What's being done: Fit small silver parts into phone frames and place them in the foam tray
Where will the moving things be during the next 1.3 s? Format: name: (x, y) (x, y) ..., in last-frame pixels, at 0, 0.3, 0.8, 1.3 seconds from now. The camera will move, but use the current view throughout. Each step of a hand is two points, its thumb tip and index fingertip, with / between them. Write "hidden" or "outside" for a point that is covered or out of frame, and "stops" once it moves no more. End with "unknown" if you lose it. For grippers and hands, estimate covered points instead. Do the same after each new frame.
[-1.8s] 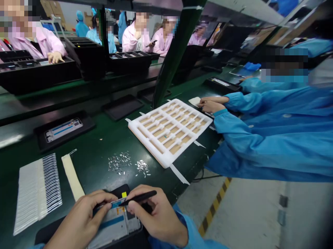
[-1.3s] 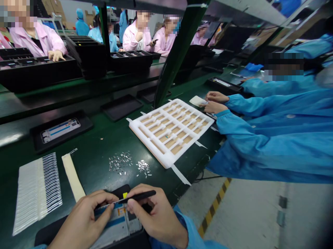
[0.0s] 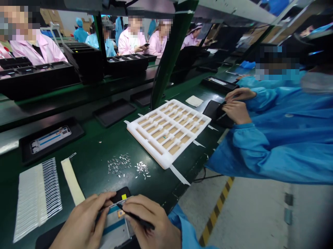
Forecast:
black tweezers: (136, 218) (134, 216) (145, 205) (162, 204)
phone frame with blue strips: (114, 227) (109, 229) (112, 219) (112, 219)
left hand: (109, 207)/(118, 194) (99, 200)/(102, 193) (72, 160)/(67, 159) (70, 161)/(68, 162)
right hand: (127, 216)/(119, 211) (126, 214)/(119, 211) (137, 207)/(131, 204) (154, 203)/(145, 205)

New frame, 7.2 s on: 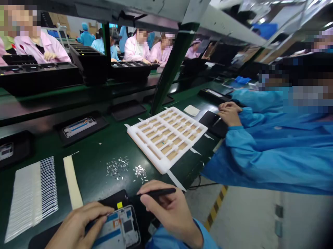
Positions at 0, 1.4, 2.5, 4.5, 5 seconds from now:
black tweezers: (155, 192) (137, 210) (146, 210) (146, 219) (139, 222)
right hand: (140, 194)/(137, 194) (125, 212)/(121, 212) (135, 208)/(131, 209) (130, 216)/(127, 230) (133, 213)/(129, 227)

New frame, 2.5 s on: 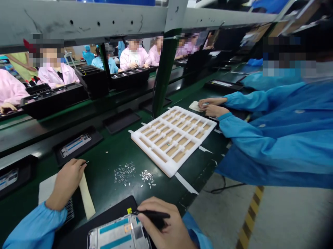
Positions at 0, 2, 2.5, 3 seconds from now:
black tweezers: (152, 214) (153, 223) (147, 227) (140, 219)
phone frame with blue strips: (118, 235) (118, 235) (118, 235) (121, 243)
right hand: (141, 213)/(137, 213) (136, 221)/(135, 235) (140, 218)/(138, 232) (143, 217)/(134, 221)

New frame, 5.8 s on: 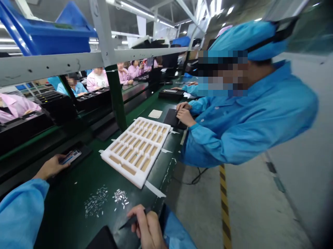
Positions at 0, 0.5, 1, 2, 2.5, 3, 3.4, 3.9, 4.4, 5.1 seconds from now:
black tweezers: (133, 220) (140, 202) (129, 207) (127, 203) (125, 206) (115, 212) (116, 212) (117, 206) (109, 216) (111, 211)
phone frame with blue strips: (69, 158) (61, 167) stops
small silver part: hidden (124, 204) (115, 209) hidden hidden (101, 212) (98, 215) (97, 216) stops
left hand: (73, 156)/(67, 158) (106, 217)/(109, 214) (111, 227)/(111, 217) (111, 229)/(114, 215) (110, 235)/(112, 216) unknown
right hand: (140, 209)/(128, 215) (129, 200)/(128, 200) (121, 208)/(119, 208) (116, 208)/(118, 210) (115, 209)/(113, 207) (106, 216)/(103, 213) (107, 215)/(105, 213) (105, 210)/(108, 210) (101, 220)/(98, 217) (102, 216)/(101, 215)

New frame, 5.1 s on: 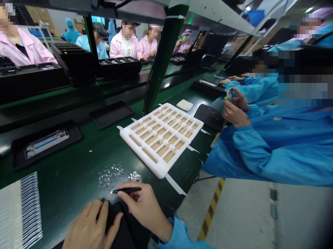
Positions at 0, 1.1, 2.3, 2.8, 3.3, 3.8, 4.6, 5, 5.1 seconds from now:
black tweezers: (127, 190) (130, 183) (160, 195) (154, 195) (155, 193) (146, 185) (151, 186) (143, 189) (142, 189)
small silver part: hidden hidden (144, 187) (141, 187) (138, 190) (133, 189) stops
left hand: (99, 220)/(111, 208) (116, 210)/(115, 191) unknown
right hand: (117, 192)/(115, 190) (119, 184)/(120, 186) (149, 192)/(145, 191) (145, 192)/(141, 190) (143, 191)/(141, 189) (136, 184)/(136, 186) (140, 185)/(137, 181) (135, 189)/(132, 185) (134, 190)/(131, 186)

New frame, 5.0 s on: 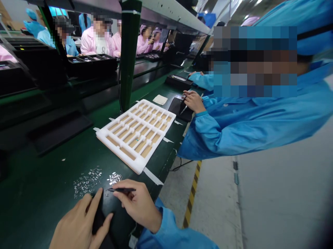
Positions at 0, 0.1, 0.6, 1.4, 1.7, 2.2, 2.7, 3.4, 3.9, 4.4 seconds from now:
black tweezers: (122, 190) (120, 190) (131, 185) (129, 184) (130, 186) (129, 184) (130, 182) (127, 186) (131, 191) (129, 190)
right hand: (113, 192)/(110, 189) (112, 193)/(108, 190) (121, 186)/(119, 183) (120, 185)/(119, 183) (121, 186)/(119, 185) (120, 185)/(118, 183) (120, 182)/(118, 182) (118, 188)/(116, 185) (122, 193)/(119, 192) (121, 192)/(117, 189)

